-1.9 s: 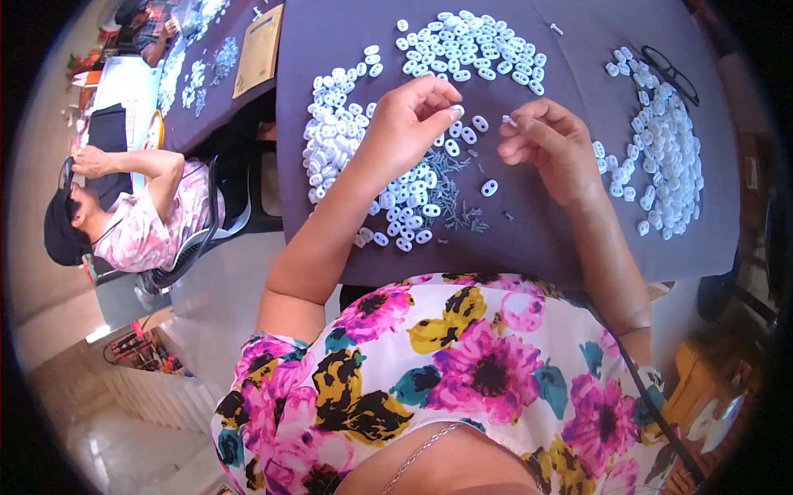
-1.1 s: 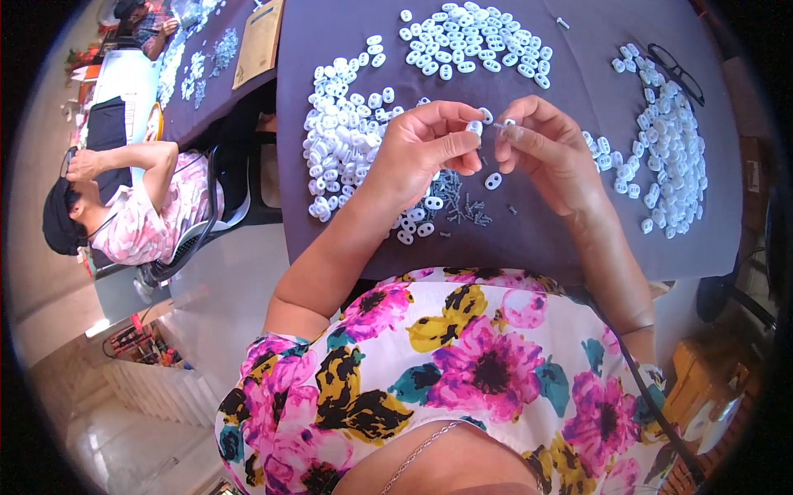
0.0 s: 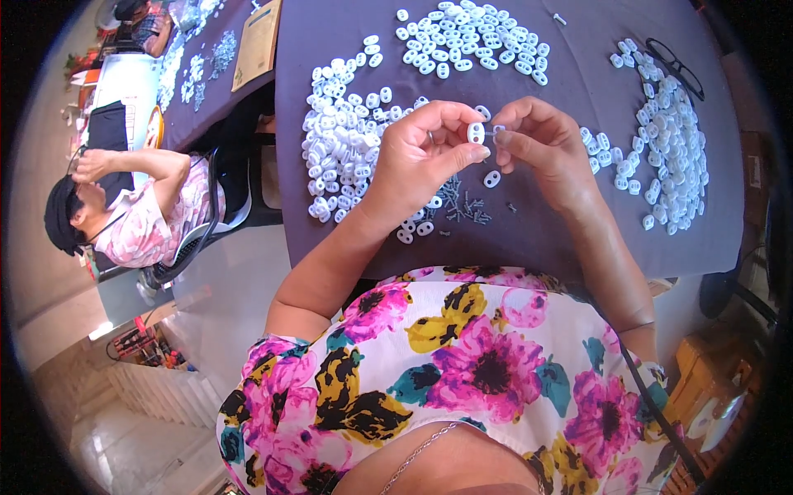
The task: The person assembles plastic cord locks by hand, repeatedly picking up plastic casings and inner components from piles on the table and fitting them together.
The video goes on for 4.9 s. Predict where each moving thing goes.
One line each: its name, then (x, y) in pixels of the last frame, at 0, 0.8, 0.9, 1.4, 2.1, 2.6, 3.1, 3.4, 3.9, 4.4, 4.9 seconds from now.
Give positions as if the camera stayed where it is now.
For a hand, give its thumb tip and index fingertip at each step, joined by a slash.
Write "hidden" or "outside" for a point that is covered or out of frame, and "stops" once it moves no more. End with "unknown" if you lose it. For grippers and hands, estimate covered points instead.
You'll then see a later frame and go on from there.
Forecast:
white oval cord lock casing: (476, 134) (476, 133) (475, 135) (479, 140) (481, 143) (480, 141) (491, 173) (498, 182) (550, 163) hidden hidden
left hand: (481, 151)/(480, 122) (480, 146)/(479, 119) (481, 149)/(478, 120) (483, 157)/(483, 126) (479, 162)/(485, 130) (476, 156)/(481, 119) (487, 168)/(495, 139) (491, 179)/(499, 151) (417, 118)/(426, 99) (443, 123)/(448, 109) (404, 104)/(402, 92)
right hand: (502, 134)/(497, 125) (501, 136)/(496, 127) (500, 138)/(496, 127) (498, 142)/(493, 133) (496, 145)/(495, 138) (495, 153)/(493, 130) (484, 191)/(482, 165) (488, 198)/(486, 175) (545, 180)/(541, 152) (548, 149)/(547, 135) (514, 137)/(520, 125)

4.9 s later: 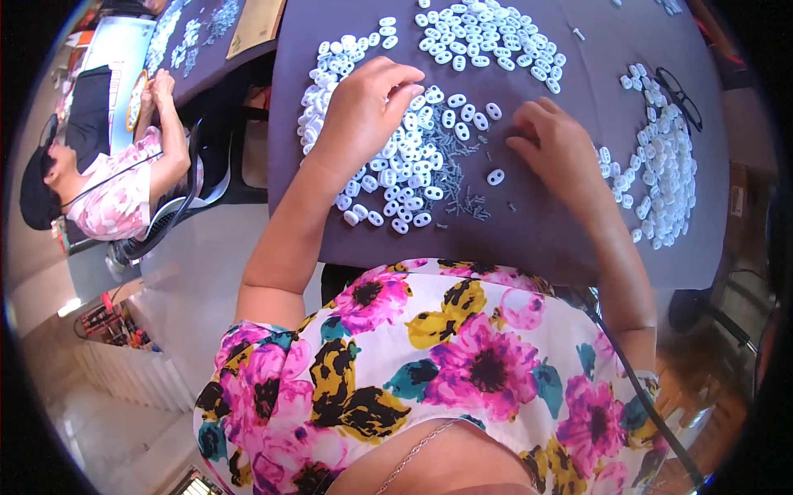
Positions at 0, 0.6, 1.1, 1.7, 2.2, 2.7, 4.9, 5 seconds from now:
white cord lock plunger: hidden hidden hidden hidden (435, 91) (477, 111) (489, 138) (489, 140)
left hand: (417, 90)/(417, 78) (411, 92)/(411, 81) (429, 95)/(426, 83) (434, 99)/(430, 92) (432, 94)/(435, 82) (465, 108)/(470, 103) (482, 141)/(490, 119) (484, 142)/(492, 119)
right hand: (520, 139)/(528, 128) (493, 126)/(495, 116) (509, 148)/(510, 137) (512, 145)/(506, 138) (513, 145)/(505, 138) (502, 146)/(497, 135) (509, 138)/(508, 129) (508, 140)/(507, 130)

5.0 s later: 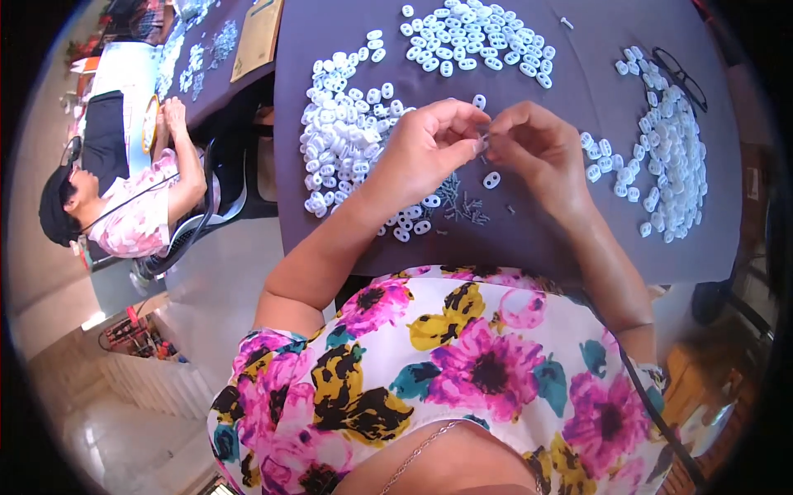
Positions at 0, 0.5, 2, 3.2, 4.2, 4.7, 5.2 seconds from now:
white cord lock plunger: (481, 144) (478, 150) (477, 147) (478, 133) (493, 133) stops

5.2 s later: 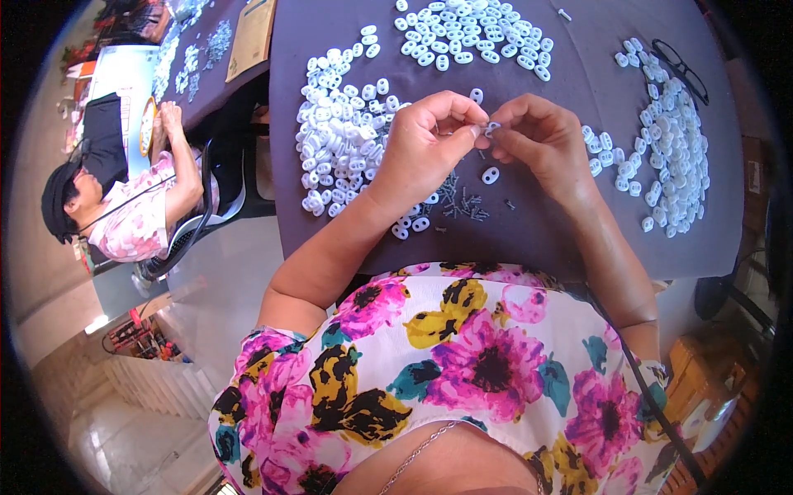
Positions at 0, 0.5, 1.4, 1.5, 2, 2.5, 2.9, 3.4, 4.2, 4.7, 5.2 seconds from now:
small metal spring: hidden hidden hidden hidden hidden hidden hidden (489, 124) (514, 97) (507, 107) (505, 106)
white cord lock plunger: (492, 127) (490, 131) (491, 123) (496, 126) (497, 125) (498, 128) (494, 131) (500, 124) (522, 101) (514, 111) (511, 112)
white oval cord lock casing: hidden hidden hidden hidden hidden hidden hidden hidden (464, 92) (467, 106) (485, 118)
left hand: (475, 128)/(483, 121) (478, 130)/(484, 117) (473, 124)/(480, 98) (477, 127)/(484, 99) (480, 129)/(489, 101) (483, 132)/(493, 108) (479, 132)/(489, 106) (463, 118)/(469, 89) (468, 96)/(467, 82) (464, 110)/(472, 97) (483, 127)/(494, 106)
right hand: (499, 133)/(495, 124) (496, 137)/(493, 131) (508, 119)/(494, 114) (506, 121)/(493, 118) (503, 130)/(498, 119) (500, 133)/(498, 126) (499, 134)/(496, 127) (503, 130)/(501, 124) (525, 103)/(521, 96) (519, 112)/(514, 106) (518, 111)/(511, 106)

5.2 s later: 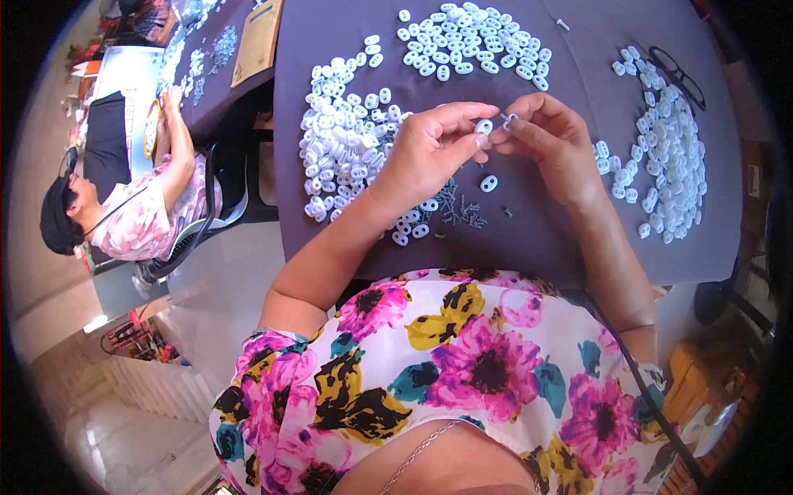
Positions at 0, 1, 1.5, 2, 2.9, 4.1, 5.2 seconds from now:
white cord lock plunger: (509, 121) (503, 129) (498, 134) (497, 134) (496, 138) hidden hidden
white oval cord lock casing: (483, 127) (468, 123) (479, 130) (481, 132) (487, 135) (485, 148) (477, 170)
left hand: (482, 136)/(492, 115) (474, 130)/(480, 110) (486, 145)/(492, 115) (488, 149)/(494, 119) (489, 151)/(498, 116) (476, 150)/(486, 123) (468, 167)/(480, 133)
right hand: (516, 120)/(509, 115) (509, 129)/(503, 122) (505, 135)/(498, 127) (504, 133)/(500, 128) (503, 135)/(498, 127) (496, 152)/(490, 133) (473, 183)/(471, 168)

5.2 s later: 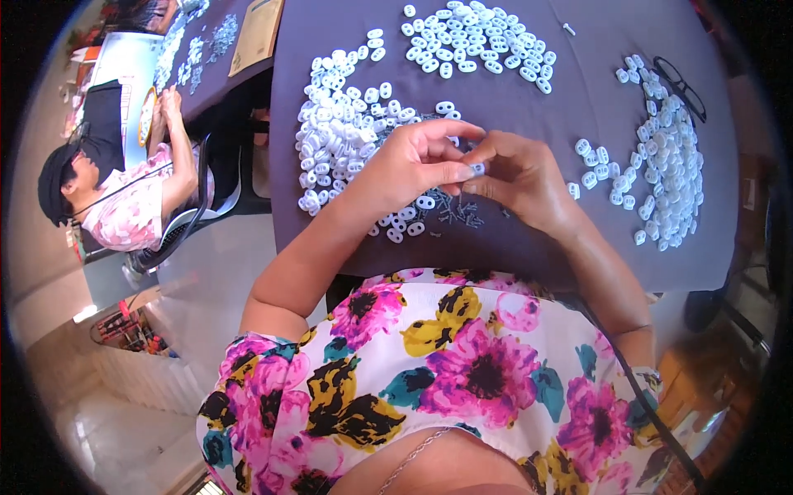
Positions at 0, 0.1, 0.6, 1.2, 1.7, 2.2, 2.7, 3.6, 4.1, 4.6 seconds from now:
white oval cord lock casing: (476, 170) (486, 152) (591, 112) stops
white oval cord lock piece: (374, 33) (374, 33) (374, 33) (374, 33) (374, 33) (374, 33) (374, 33) (374, 33) (382, 37) (391, 60)
left hand: (466, 166)/(480, 132) (445, 137)/(453, 105) (444, 110)/(443, 100) (411, 102)/(409, 90) (439, 73)/(441, 62) (399, 96)/(396, 88) (409, 97)/(405, 95) (367, 28)/(361, 17) (379, 48)/(374, 40) (390, 61)/(386, 53)
right hand: (471, 182)/(469, 167) (486, 167)/(484, 148) (559, 155)/(551, 136) (486, 162)/(492, 155) (491, 159)/(490, 154) stops

